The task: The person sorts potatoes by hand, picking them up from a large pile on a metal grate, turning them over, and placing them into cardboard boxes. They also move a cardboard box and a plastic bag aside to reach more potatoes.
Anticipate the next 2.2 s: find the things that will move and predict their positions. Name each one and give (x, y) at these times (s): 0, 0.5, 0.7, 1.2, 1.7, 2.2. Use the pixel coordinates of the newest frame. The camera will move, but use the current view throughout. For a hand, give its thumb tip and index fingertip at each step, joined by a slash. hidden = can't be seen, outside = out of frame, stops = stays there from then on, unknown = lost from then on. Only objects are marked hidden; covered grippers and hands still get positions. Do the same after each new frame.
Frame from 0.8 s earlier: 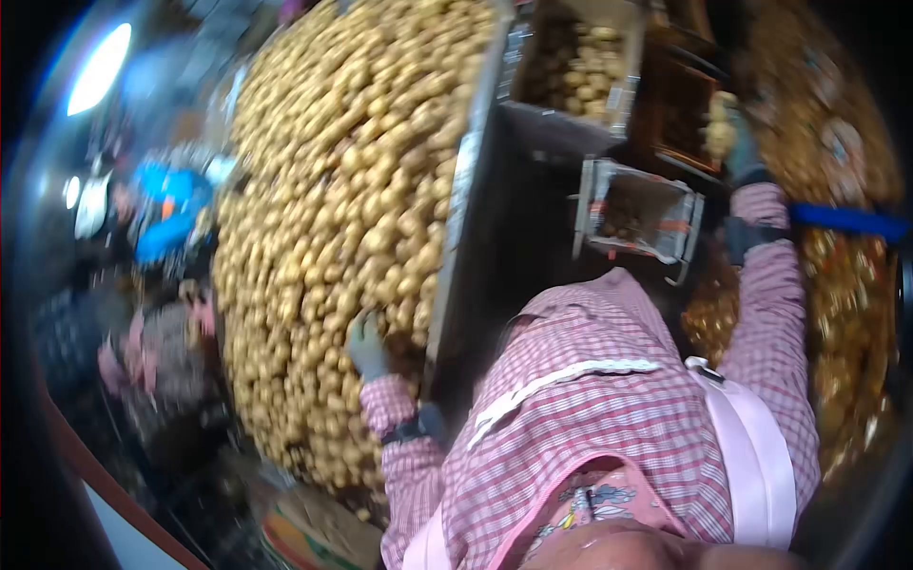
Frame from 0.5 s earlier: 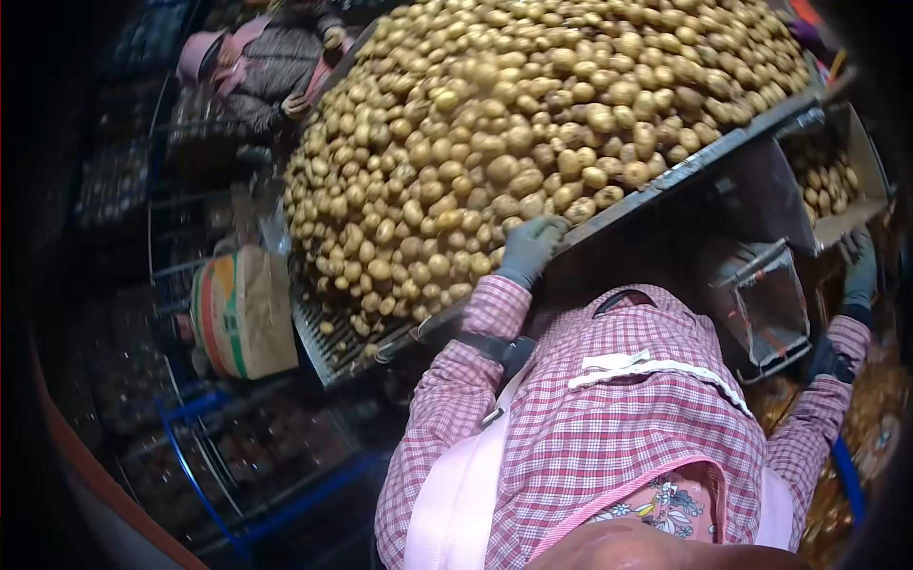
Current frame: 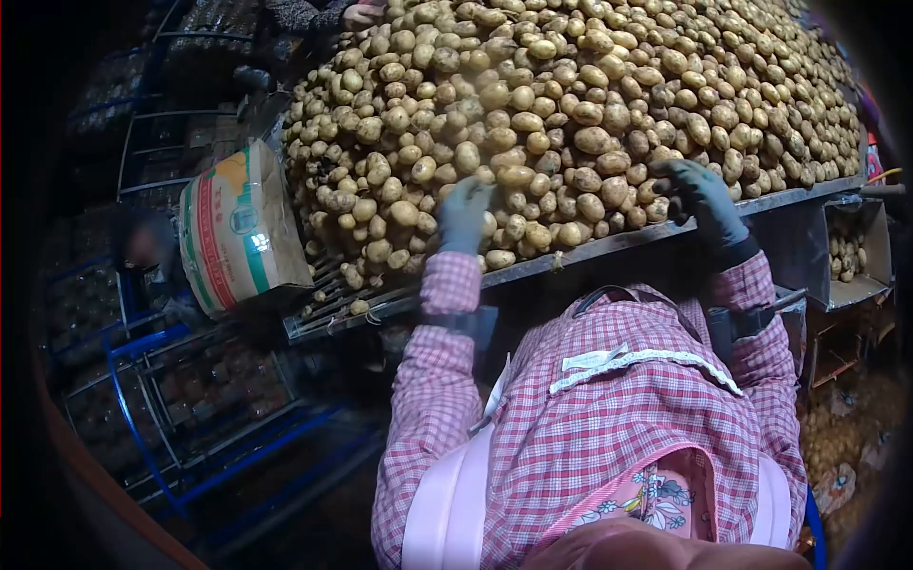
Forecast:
round yellow potato: (484, 177) (464, 153) (504, 160) (552, 222) (599, 231) (789, 329)
oval yellow potato: (404, 212) (404, 212) (404, 212) (426, 206) (575, 209) (774, 284)
left hand: (493, 188)/(487, 179) (470, 162)/(456, 143) (510, 168)/(499, 152) (410, 203)/(390, 190) (520, 161)/(538, 155) (575, 128)/(582, 128)
right hand: (680, 167)/(660, 168) (614, 186)/(598, 198) (572, 174)/(558, 181) (545, 196)/(536, 199) (590, 190)/(566, 198) (818, 313)/(799, 298)

